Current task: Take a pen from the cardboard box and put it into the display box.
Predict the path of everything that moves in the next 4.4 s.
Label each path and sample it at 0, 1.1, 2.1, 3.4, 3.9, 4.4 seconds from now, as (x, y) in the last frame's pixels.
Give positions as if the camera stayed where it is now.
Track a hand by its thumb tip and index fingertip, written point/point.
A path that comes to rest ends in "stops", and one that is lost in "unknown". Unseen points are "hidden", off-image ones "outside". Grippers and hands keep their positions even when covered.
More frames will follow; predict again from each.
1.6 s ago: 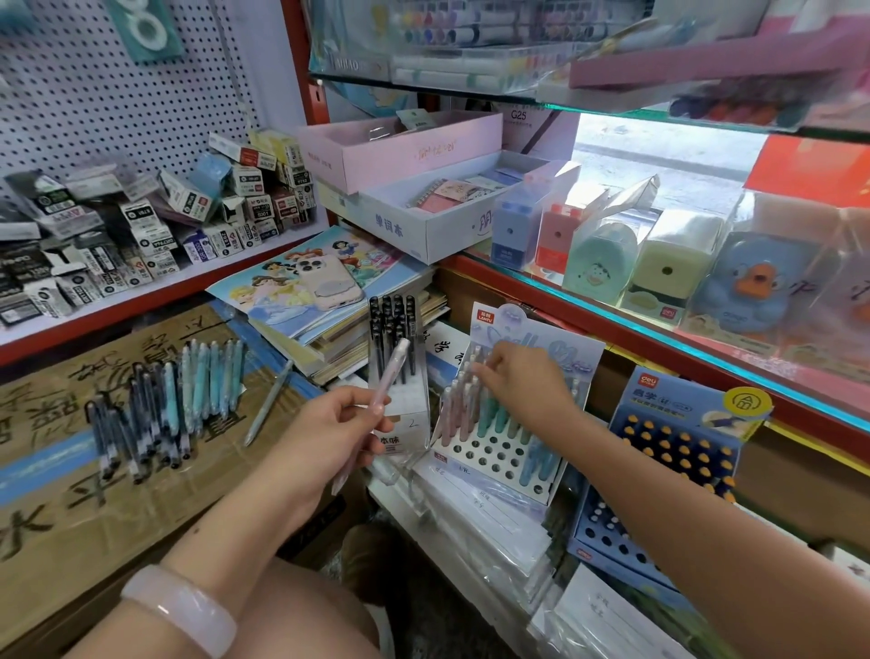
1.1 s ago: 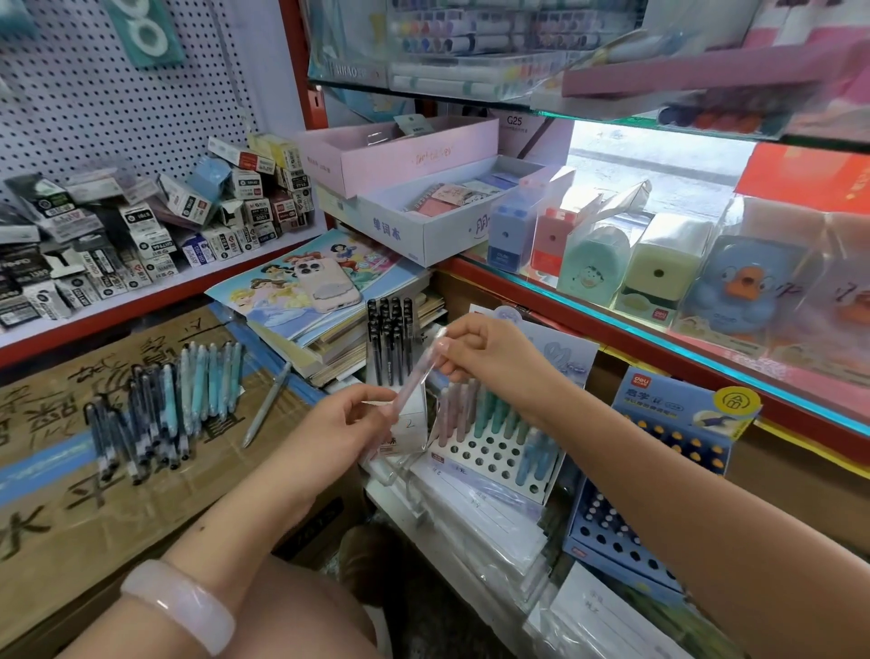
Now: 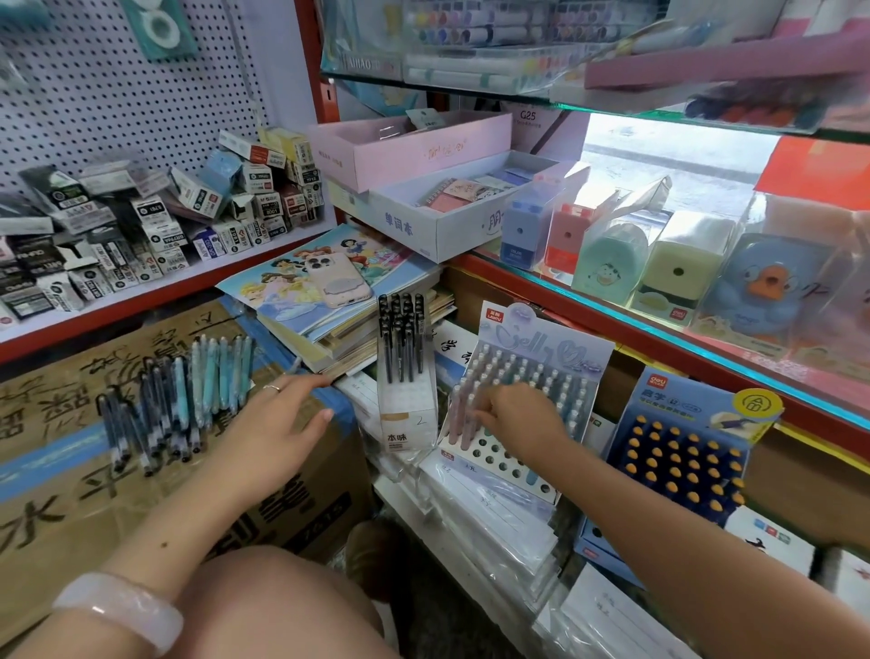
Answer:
bunch of mostly black pens: (147, 414) (147, 414) (155, 381) (171, 362) (258, 343) (269, 352)
black pen: hidden hidden hidden (334, 296) (423, 328) (419, 345)
teal pen: hidden hidden (163, 371) (155, 352) (240, 331) (251, 340)
left hand: (334, 401)/(333, 363) (75, 419)/(81, 409) (171, 393)/(163, 395) (202, 347)/(212, 349) (282, 329)/(288, 329) (292, 336)/(301, 336)
right hand: (480, 405)/(485, 415) (167, 386)/(173, 351) (174, 348)/(177, 320) (354, 243)/(349, 250) (427, 293)/(429, 293) (418, 322)/(426, 326)

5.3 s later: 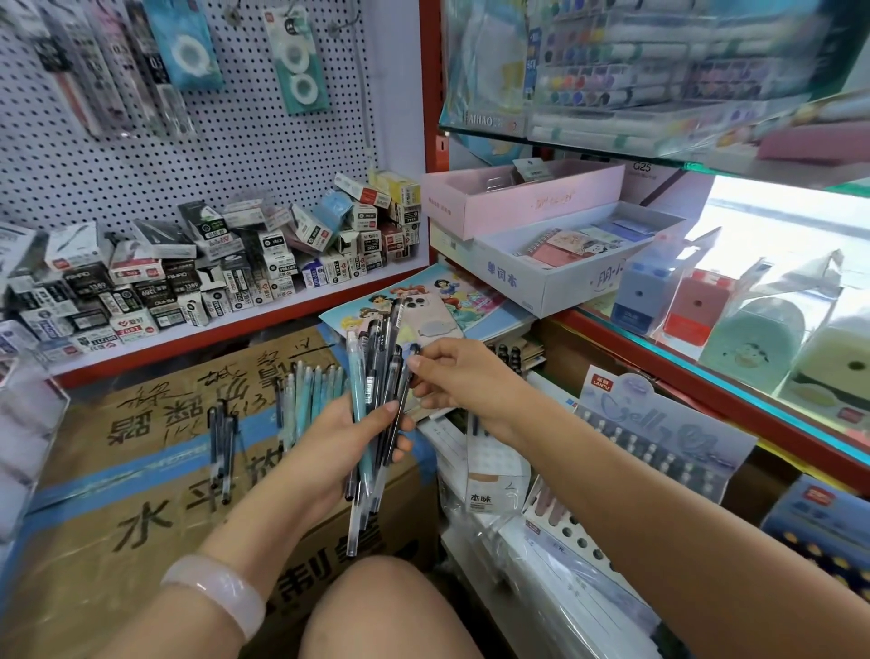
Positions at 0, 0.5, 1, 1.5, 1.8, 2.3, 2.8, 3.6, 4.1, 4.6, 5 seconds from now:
bunch of mostly black pens: (374, 414) (353, 427) (363, 445) (359, 426) (365, 425) (385, 431) (389, 424) (379, 420) (387, 430) (375, 423) (375, 422)
black pen: (400, 401) (495, 362) (479, 398) (478, 413) hidden hidden hidden hidden hidden hidden hidden
black pen: hidden hidden hidden hidden (382, 401) (407, 413) (519, 383) (492, 410) hidden hidden hidden
black pen: hidden hidden hidden hidden hidden hidden (412, 375) (404, 363) (430, 377) (520, 387) (510, 403)
teal pen: (360, 405) (340, 414) (350, 438) (344, 417) (351, 417) (372, 422) (378, 419) (365, 412) (377, 418) (362, 412) (361, 413)
left hand: (398, 401)/(410, 405) (380, 409)/(387, 409) (389, 442)/(395, 437) (384, 417)/(392, 414) (390, 416)/(396, 413) (409, 420)/(419, 424) (412, 418)/(418, 422) (399, 411)/(409, 416) (414, 420)/(421, 424) (398, 414)/(403, 411) (398, 417)/(406, 423)
right hand: (406, 358)/(408, 370) (507, 319)/(509, 329) (483, 368)/(489, 373) (484, 393)/(489, 405) (461, 358)/(463, 368) (417, 376)/(422, 380) (540, 340)/(547, 343) (493, 386)/(507, 390) (448, 326)/(446, 342) (530, 347)/(535, 342) (505, 375)/(512, 369)

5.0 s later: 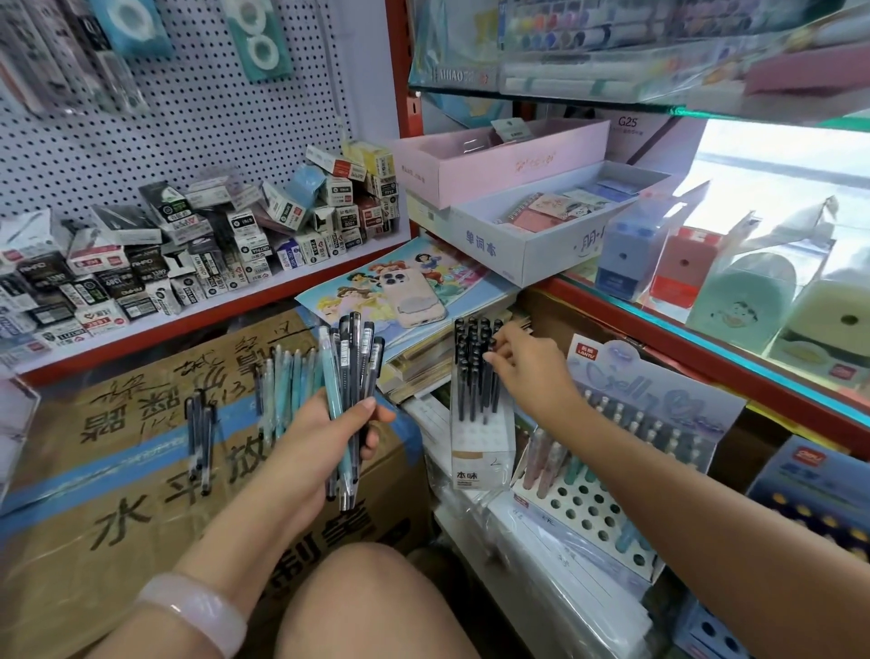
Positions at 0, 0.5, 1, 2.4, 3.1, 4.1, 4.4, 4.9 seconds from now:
bunch of mostly black pens: (348, 405) (345, 408) (351, 410) (355, 406) (365, 412) (359, 412) (356, 411) (368, 411)
black pen: hidden (367, 390) (378, 395) (499, 388) hidden hidden hidden hidden
black pen: hidden hidden hidden hidden (403, 377) (473, 386) (468, 393) hidden
black pen: hidden hidden hidden hidden hidden (391, 370) (399, 366) (418, 363)
teal pen: (333, 397) (331, 401) (336, 400) (341, 400) (351, 405) (353, 402) (352, 404) (364, 403)
left hand: (372, 399)/(382, 404) (367, 400)/(378, 401) (379, 400)/(388, 392) (380, 400)/(384, 396) (391, 407)/(396, 409) (383, 402)/(389, 393) (384, 403)/(387, 392) (396, 402)/(401, 396)
right hand: (486, 349)/(494, 342) (486, 375)/(497, 374) (389, 346)/(392, 352) (503, 364)/(512, 370) (423, 328)/(420, 333) (471, 354)/(477, 359) (467, 373)/(477, 374) (437, 322)/(430, 332)

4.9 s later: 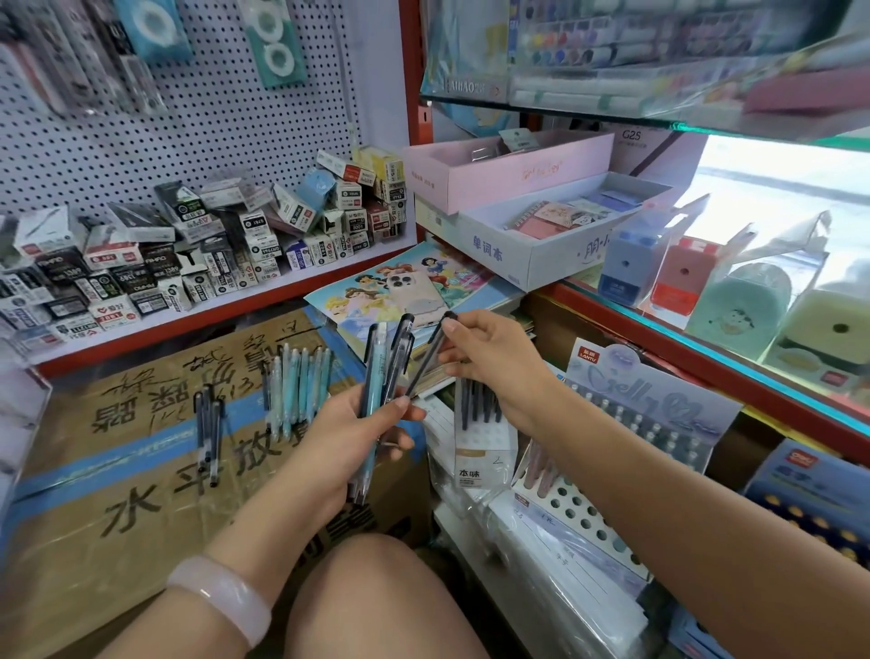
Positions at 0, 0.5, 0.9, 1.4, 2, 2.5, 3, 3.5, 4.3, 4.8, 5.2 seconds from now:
bunch of mostly black pens: (378, 405) (355, 409) (358, 409) (363, 408) (349, 410) (356, 410) (367, 409) (382, 417) (361, 412) (361, 411) (393, 401)
black pen: (427, 360) (497, 373) (486, 386) (483, 396) hidden hidden hidden hidden hidden hidden hidden
black pen: hidden hidden (386, 382) (393, 381) (439, 362) (507, 388) (498, 398) hidden hidden hidden hidden
black pen: hidden hidden (385, 365) (388, 364) (379, 369) (400, 370) (411, 368) (430, 376) (511, 390) (503, 397) hidden
black pen: hidden hidden hidden hidden hidden hidden hidden hidden (354, 420) (355, 417) (404, 387)
teal pen: (374, 397) (347, 398) (352, 399) (358, 401) (351, 406) (359, 405) (371, 408) (387, 412) (368, 406) (367, 403) (389, 398)
left hand: (405, 397)/(410, 391) (372, 396)/(381, 390) (379, 401)/(384, 388) (389, 400)/(393, 391) (381, 396)/(385, 395) (383, 400)/(388, 389) (396, 405)/(401, 389) (412, 411)/(419, 401) (359, 386)/(397, 394) (356, 389)/(394, 389) (404, 395)/(413, 401)
right hand: (446, 321)/(439, 331) (506, 331)/(509, 328) (488, 350)/(495, 351) (481, 373)/(492, 380) (472, 315)/(465, 323) (516, 353)/(526, 359) (493, 383)/(504, 390) (448, 347)/(443, 360) (518, 356)/(525, 361) (509, 380)/(517, 389) (436, 344)/(430, 360)

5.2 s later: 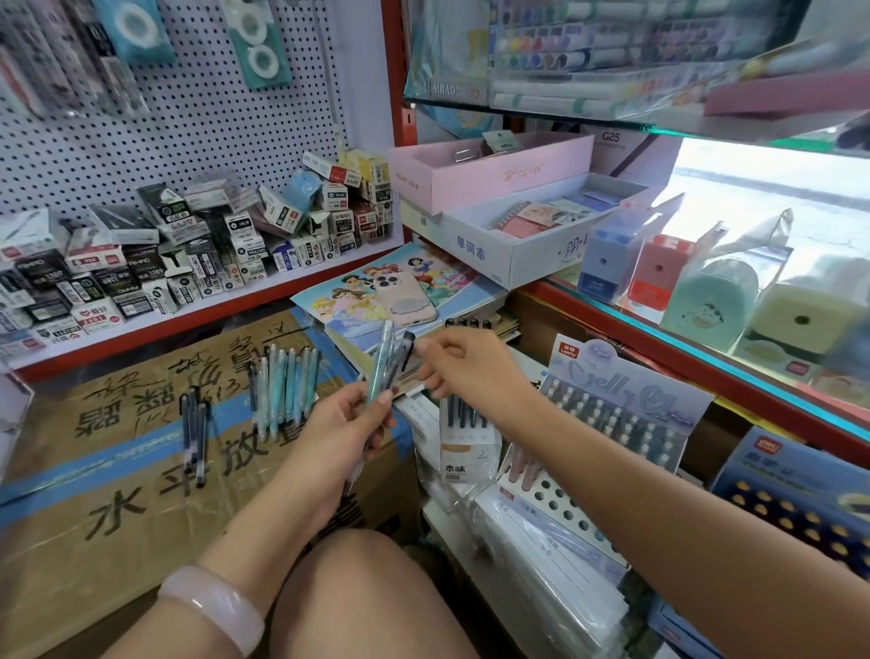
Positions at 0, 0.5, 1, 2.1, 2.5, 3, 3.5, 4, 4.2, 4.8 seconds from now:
black pen: (387, 383) (419, 350) (458, 385) hidden hidden hidden hidden hidden hidden hidden
teal pen: (372, 394) (350, 402) (349, 408) (421, 412) (541, 398) (590, 451) (588, 448) (585, 452) (583, 454) hidden
left hand: (387, 391)/(397, 397) (353, 390)/(380, 393) (358, 402)/(370, 396) (430, 409)/(437, 407) (470, 426)/(464, 393) (434, 440)/(426, 399) (438, 441)/(431, 399) (440, 442)/(433, 402) (419, 437)/(416, 399) (210, 424)/(216, 408)
right hand: (418, 341)/(413, 357) (462, 303)/(458, 308) (461, 356)/(468, 361) (440, 335)/(437, 339) (561, 335)/(563, 335) (590, 423)/(595, 415) (587, 423)/(593, 416) (586, 429)/(583, 420) (585, 431)/(580, 428) (307, 362)/(309, 350)

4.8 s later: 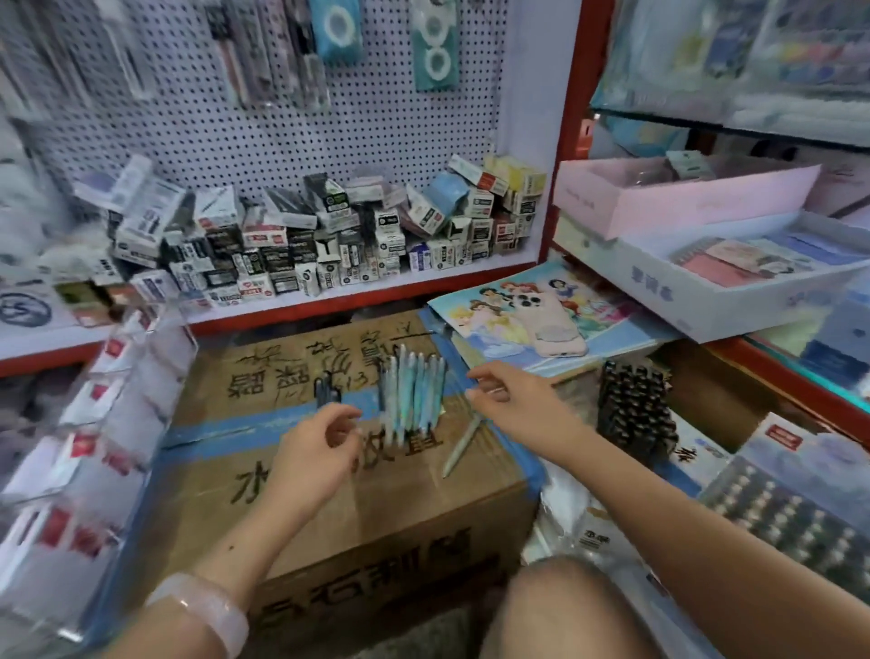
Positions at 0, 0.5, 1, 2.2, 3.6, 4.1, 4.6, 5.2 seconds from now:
bunch of pastel and black pens: hidden (325, 404) (393, 403) (331, 404) (627, 462) (649, 485) (642, 488) (652, 499)
pale green pen: hidden hidden hidden hidden (866, 533) (859, 599) (855, 604) (838, 595)
left hand: (358, 426)/(364, 410) (339, 410)/(317, 404) (409, 386)/(378, 381) (351, 396)/(353, 395) (657, 463)/(659, 476) (670, 488)/(676, 490) (671, 495)/(674, 490) (689, 508)/(691, 500)
right hand: (464, 385)/(462, 370) (395, 366)/(396, 355) (433, 355)/(434, 348) (410, 365)/(410, 363) outside (844, 553)/(859, 546) (852, 564)/(864, 555) (844, 531)/(834, 518)

